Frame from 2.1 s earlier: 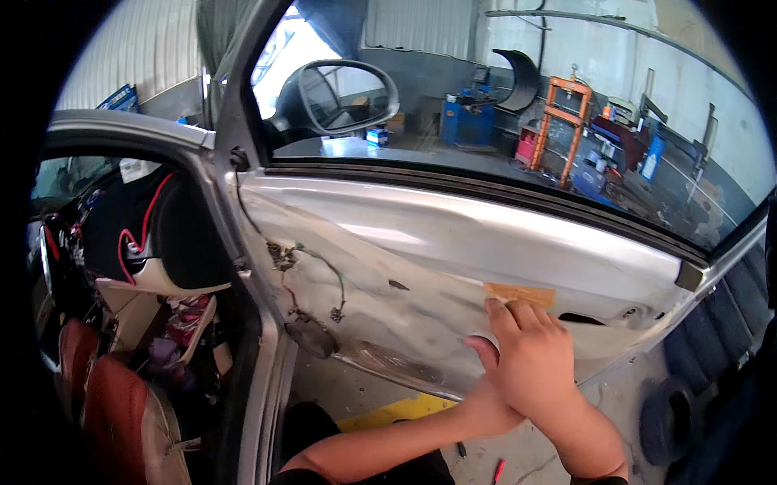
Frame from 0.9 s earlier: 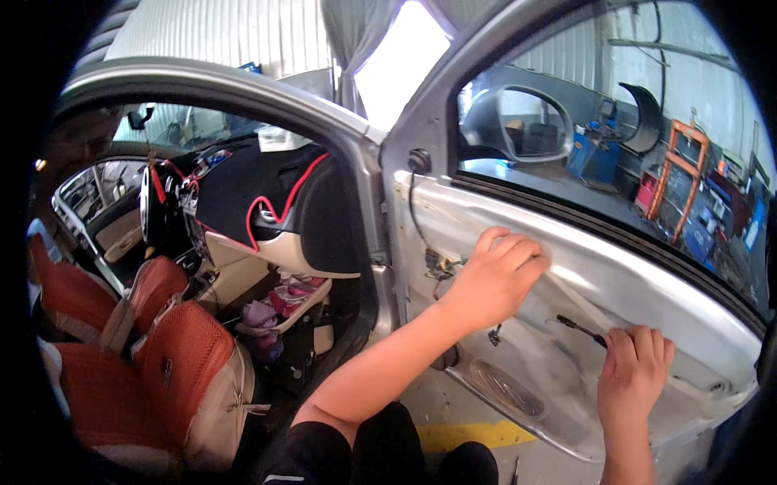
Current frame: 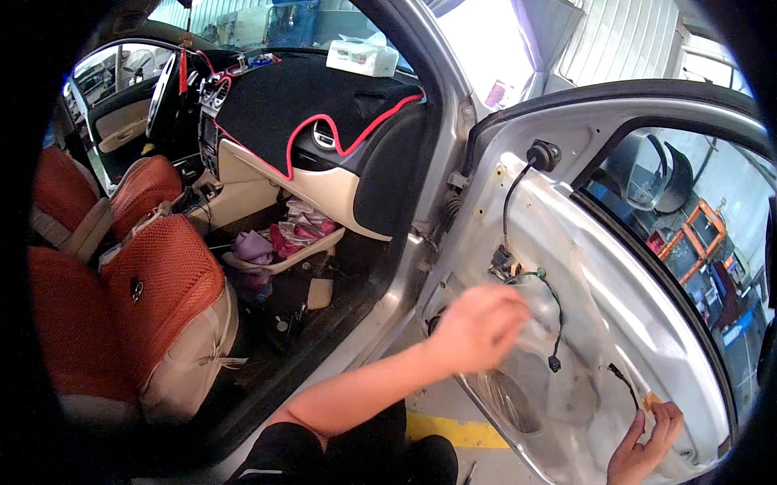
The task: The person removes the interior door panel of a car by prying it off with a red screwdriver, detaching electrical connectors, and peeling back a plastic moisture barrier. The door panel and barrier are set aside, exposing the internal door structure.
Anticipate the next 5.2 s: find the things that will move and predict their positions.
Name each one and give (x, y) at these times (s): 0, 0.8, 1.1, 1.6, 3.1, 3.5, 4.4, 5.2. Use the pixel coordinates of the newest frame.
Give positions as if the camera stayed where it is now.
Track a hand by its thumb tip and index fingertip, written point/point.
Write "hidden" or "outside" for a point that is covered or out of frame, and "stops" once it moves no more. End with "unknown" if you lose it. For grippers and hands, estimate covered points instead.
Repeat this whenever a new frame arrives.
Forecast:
translucent plastic moisture barrier: (571, 339) (534, 337) (534, 337) (534, 337) (534, 337) (534, 337) (580, 350) (565, 355)
black cable with connector: (506, 206) (514, 210) (511, 199) (524, 185) (529, 193) (506, 183) (497, 195) (515, 207)
wiring harness with green clip: (538, 275) (542, 277) (552, 330) (526, 284) (530, 283) (525, 282) (479, 241) (479, 241)
left hand: (515, 322)/(522, 313) (517, 267)/(502, 253) (516, 274)/(504, 258) (513, 275)/(500, 258) (524, 275)/(508, 263) (519, 276)/(506, 263) (492, 219)/(497, 224) (506, 237)/(503, 258)
right hand: (647, 408)/(655, 403) (534, 387)/(535, 370) (510, 273)/(505, 258) (512, 261)/(507, 249) (515, 269)/(513, 254) (512, 259)/(511, 248) (539, 256)/(542, 254) (513, 282)/(515, 271)

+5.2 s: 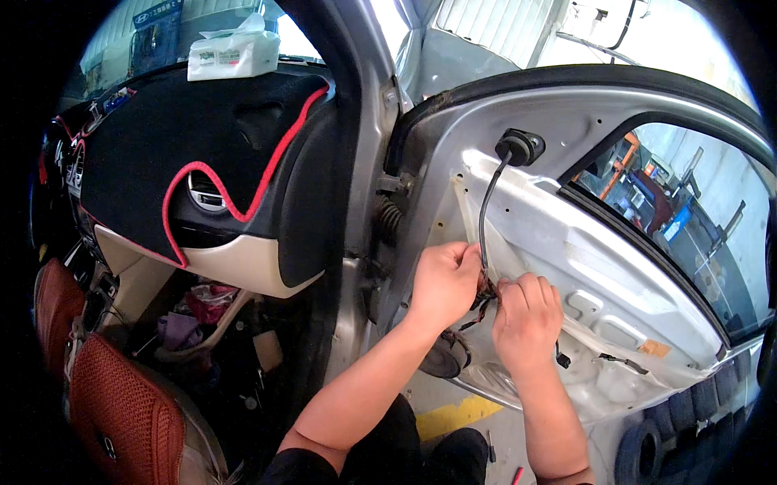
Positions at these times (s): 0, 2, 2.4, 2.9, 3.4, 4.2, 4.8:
translucent plastic moisture barrier: (571, 346) (536, 320) stops
red-handled pry tool: (518, 477) (518, 477) (549, 471) (536, 470) (536, 470) hidden hidden
black cable with connector: (483, 212) (468, 219) stops
wiring harness with green clip: (483, 303) (483, 303) (621, 372) (622, 374) (623, 376) (586, 349) (499, 307)
left hand: (477, 247)/(478, 271) (409, 306)/(426, 303) (528, 339)/(533, 348) (515, 351)/(508, 345) (518, 381)/(521, 389) (485, 361)/(496, 324) (531, 320)/(537, 309)
right hand: (503, 300)/(503, 288) (621, 423)/(626, 417) (548, 481)/(553, 478) outside outside outside outside

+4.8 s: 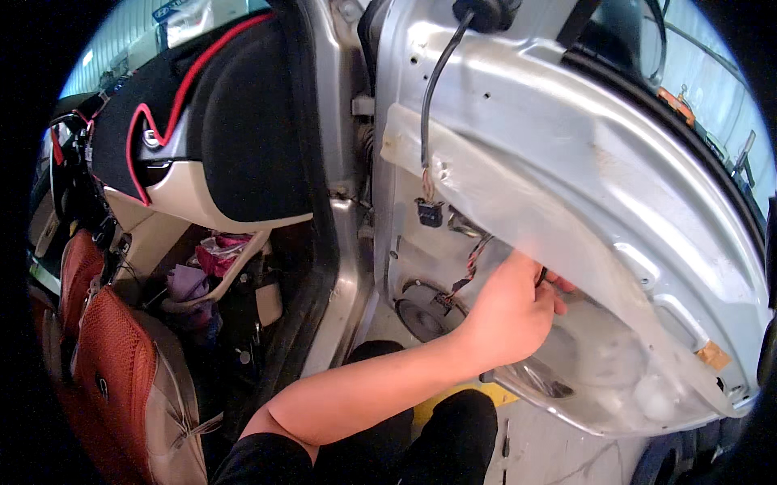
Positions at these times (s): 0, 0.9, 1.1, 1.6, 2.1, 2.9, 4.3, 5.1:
red-handled pry tool: hidden (629, 360) (626, 352) (623, 340) (654, 341) (633, 262) outside outside
wiring harness with green clip: (480, 249) (540, 228) (529, 214) (489, 189) (511, 206) (524, 209) (418, 259) (456, 267)
left hand: (552, 285)/(562, 270) (525, 233)/(524, 220) (526, 210)/(531, 206) (515, 196)/(524, 196) (513, 212)/(516, 226) (508, 227)/(505, 231) (410, 260)/(415, 249) (408, 288)/(407, 267)
right hand: outside (586, 456)/(613, 420) (582, 448)/(608, 414) (589, 440)/(610, 404) (631, 424)/(654, 390) (665, 352)/(668, 329) outside outside

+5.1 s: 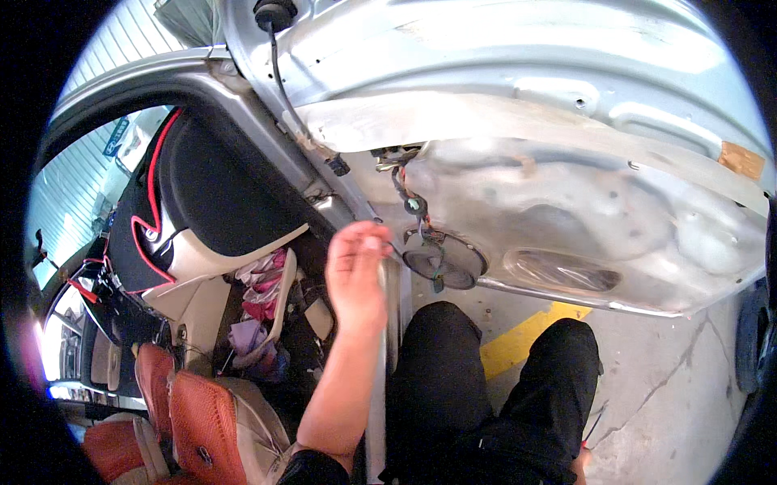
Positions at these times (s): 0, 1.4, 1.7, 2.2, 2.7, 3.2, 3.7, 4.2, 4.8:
red-handled pry tool: (591, 430) hidden hidden (587, 412) (576, 415) (570, 420) (572, 418) (577, 420) (589, 413)
wiring harness with green clip: (414, 206) (446, 193) (431, 196) (393, 199) (375, 205) (368, 201) (371, 199) (374, 208) (414, 221)
left hand: (379, 245)/(373, 228) (436, 240)/(425, 237) (440, 236)/(425, 237) (444, 234)/(416, 237) (432, 236)/(399, 237) (429, 236)/(395, 236) (432, 231)/(398, 232) (428, 234)/(399, 241) (441, 238)/(423, 243)
right hand: (575, 447)/(577, 450) (587, 428)/(591, 428) (579, 425)/(584, 425) (561, 431)/(566, 432) (551, 430)/(553, 430) (548, 434)/(550, 434) (554, 434)/(559, 437) (552, 442)/(562, 447) (573, 423)/(592, 410)

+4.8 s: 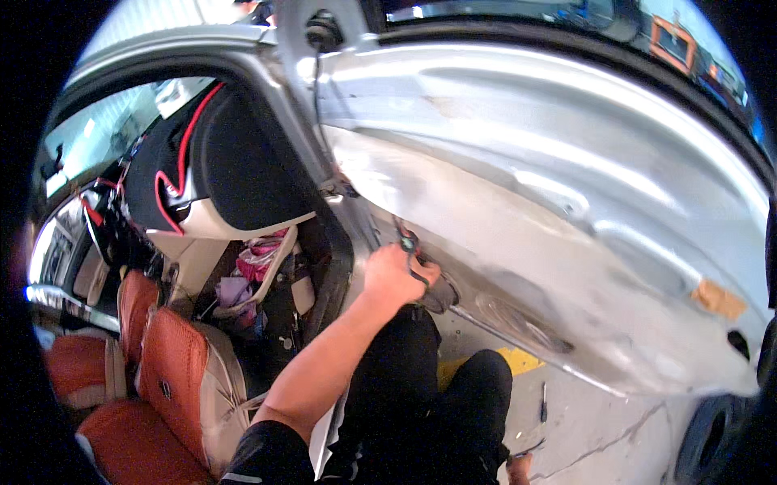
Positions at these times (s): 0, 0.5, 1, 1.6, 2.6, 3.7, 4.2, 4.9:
translucent plastic moisture barrier: (522, 249) (522, 249) (522, 249) (607, 251) (525, 240) (602, 257) (560, 280) (529, 248)
wiring harness with green clip: (407, 242) (424, 243) (433, 238) (443, 222) (433, 239) stops
left hand: (426, 263)/(411, 261) (413, 250)/(391, 245) (410, 297)/(406, 286) (416, 283)/(424, 265) (348, 152)/(366, 166) (383, 189)/(382, 170) (396, 225)/(389, 214) (345, 193)/(349, 209)
right hand: (505, 457)/(525, 451) (507, 437)/(526, 431) (499, 403)/(508, 391) (406, 215)/(393, 198) (405, 175)/(396, 146) (424, 187)/(420, 185) (421, 260)/(414, 242) (461, 308)/(454, 311)

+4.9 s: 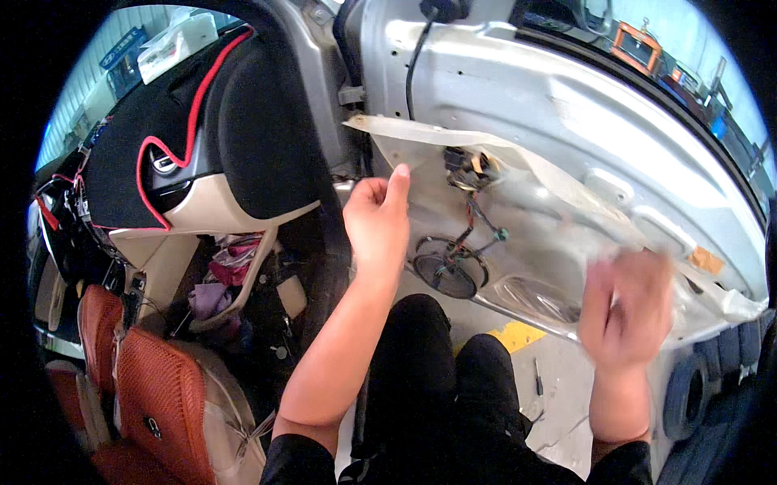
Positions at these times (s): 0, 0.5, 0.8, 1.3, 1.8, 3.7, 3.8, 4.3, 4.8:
red-handled pry tool: (534, 421) (534, 421) (534, 421) (522, 412) hidden (637, 243) (642, 240) (643, 187) (662, 175)
wiring harness with green clip: (486, 222) (468, 231) (432, 187) (358, 123) (456, 184) (502, 231) (502, 230) (506, 229) (530, 239)
left hand: (401, 170)/(398, 189) (471, 218)/(474, 204) (434, 212)/(440, 204) (336, 146)/(331, 134) (459, 218)/(468, 215) (474, 170)/(457, 149) (473, 168)/(455, 147) (482, 167)/(456, 145) (490, 186)/(465, 162)
right hand: (582, 272)/(591, 273) (513, 441)/(517, 440) (495, 465)/(500, 470) (494, 416)/(507, 419) (523, 446)/(525, 449) (632, 299)/(634, 255) (637, 294)/(637, 249) (672, 275)/(681, 216) (657, 194)/(631, 158)

